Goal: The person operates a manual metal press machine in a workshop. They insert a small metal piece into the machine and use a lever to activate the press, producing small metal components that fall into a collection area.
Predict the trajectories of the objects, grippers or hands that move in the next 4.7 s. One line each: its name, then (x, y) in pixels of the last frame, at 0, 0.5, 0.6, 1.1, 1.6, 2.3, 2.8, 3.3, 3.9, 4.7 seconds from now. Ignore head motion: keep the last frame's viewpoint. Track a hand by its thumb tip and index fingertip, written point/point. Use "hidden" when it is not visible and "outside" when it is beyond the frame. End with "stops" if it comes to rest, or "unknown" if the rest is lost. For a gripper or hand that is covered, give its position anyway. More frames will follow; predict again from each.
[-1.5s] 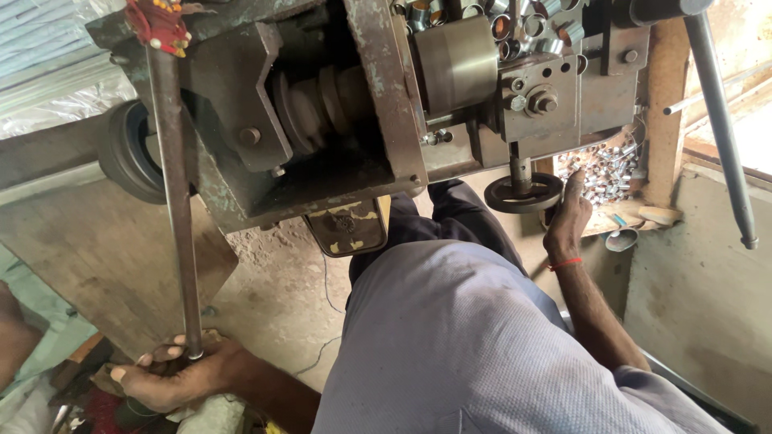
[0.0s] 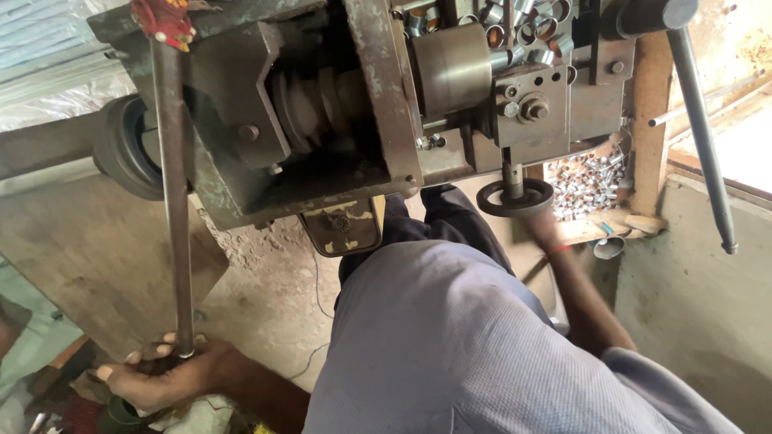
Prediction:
left hand: (152, 349)/(105, 372) (167, 337)/(118, 372) (166, 335)/(117, 369) (159, 343)/(119, 367) (169, 340)/(113, 381) (168, 338)/(111, 380) (164, 339)/(114, 374) (155, 349)/(112, 375) (168, 344)/(116, 378) (169, 355)/(116, 380)
right hand: (514, 204)/(506, 195) (566, 188)/(533, 187) (570, 185)/(534, 193) (559, 190)/(537, 212) (534, 224)/(521, 239) (494, 225)/(488, 228) (536, 211)/(515, 225) (579, 185)/(541, 208) (477, 209)/(479, 218) (488, 204)/(487, 200)

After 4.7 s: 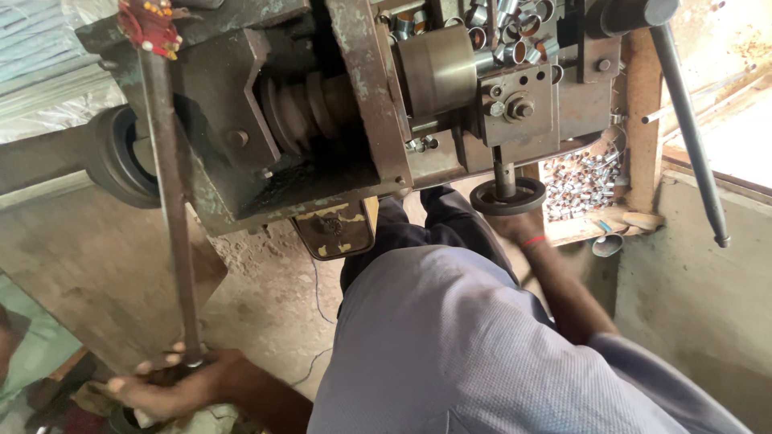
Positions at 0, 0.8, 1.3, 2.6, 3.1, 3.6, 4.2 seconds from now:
left hand: (165, 359)/(113, 384) (143, 361)/(109, 373) (165, 344)/(109, 380) (163, 343)/(107, 377) (165, 343)/(102, 378) (165, 347)/(111, 378) (170, 346)/(110, 380)
right hand: (483, 205)/(482, 201) (563, 189)/(528, 193) (570, 182)/(544, 218) (491, 221)/(482, 227) (534, 200)/(511, 213) (569, 187)/(533, 209) (502, 199)/(500, 200)

